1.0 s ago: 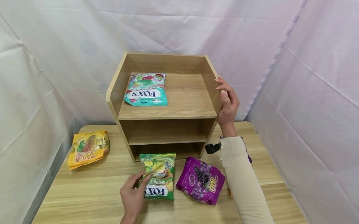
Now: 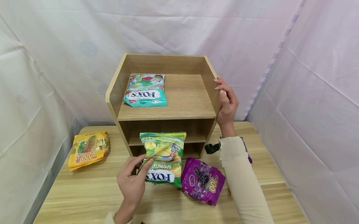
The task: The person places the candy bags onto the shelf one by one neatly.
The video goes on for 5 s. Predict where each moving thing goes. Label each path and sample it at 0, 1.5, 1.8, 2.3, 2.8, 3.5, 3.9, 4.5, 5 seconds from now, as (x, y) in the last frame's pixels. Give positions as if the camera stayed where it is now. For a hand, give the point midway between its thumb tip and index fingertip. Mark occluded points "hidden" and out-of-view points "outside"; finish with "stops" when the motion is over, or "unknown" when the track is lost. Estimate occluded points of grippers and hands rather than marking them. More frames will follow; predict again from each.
green Fox's candy bag: (163, 159) (182, 113) (186, 106) (191, 107) (190, 107) (191, 104) (191, 100) (189, 95) (189, 95)
left hand: (148, 159) (169, 108) (175, 100) (174, 95) (185, 115) (190, 117) (191, 110) (189, 106) (191, 117)

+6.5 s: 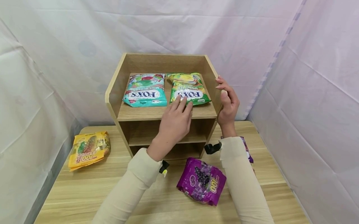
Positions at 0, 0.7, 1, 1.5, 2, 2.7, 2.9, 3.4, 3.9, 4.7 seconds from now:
left hand: (192, 108) (190, 108) (187, 111) (185, 128) (174, 147) (141, 150) (131, 150) (112, 151) (106, 153) (97, 156)

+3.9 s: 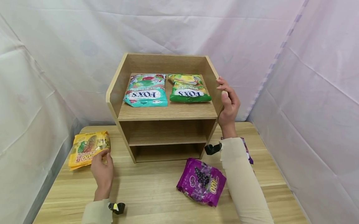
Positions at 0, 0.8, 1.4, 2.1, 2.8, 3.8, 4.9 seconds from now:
yellow mango candy bag: (89, 149) (90, 149) (90, 149) (92, 151) (104, 161) (115, 175) (118, 180)
left hand: (106, 153) (97, 156) (100, 157) (101, 159) (115, 171) (130, 182) (127, 171)

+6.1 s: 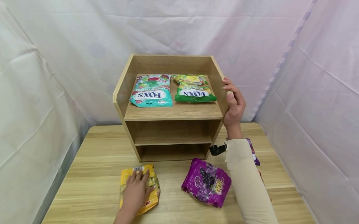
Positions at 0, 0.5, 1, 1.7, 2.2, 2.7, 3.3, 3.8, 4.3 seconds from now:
yellow mango candy bag: (140, 189) (149, 187) (155, 185) (157, 185) (157, 185) (157, 184) (158, 183) (157, 183) (160, 181)
left hand: (151, 181) (161, 180) (168, 179) (152, 181) (149, 183) stops

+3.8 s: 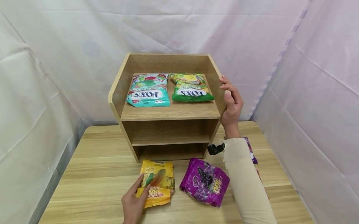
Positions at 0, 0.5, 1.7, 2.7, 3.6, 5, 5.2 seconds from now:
yellow mango candy bag: (155, 183) (157, 181) (152, 152) (153, 144) stops
left hand: (145, 182) (144, 182) (137, 153) (139, 143) (146, 144) (160, 157) (161, 157)

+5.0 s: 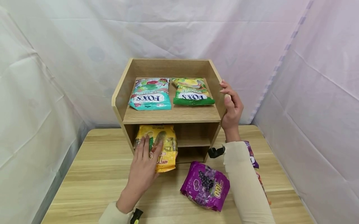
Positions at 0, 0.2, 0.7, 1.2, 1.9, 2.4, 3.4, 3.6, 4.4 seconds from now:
yellow mango candy bag: (156, 147) (157, 146) (156, 141) (155, 134) stops
left hand: (161, 160) (162, 159) (162, 155) (162, 148) (161, 148) (162, 156) (161, 147) (161, 146) (163, 150)

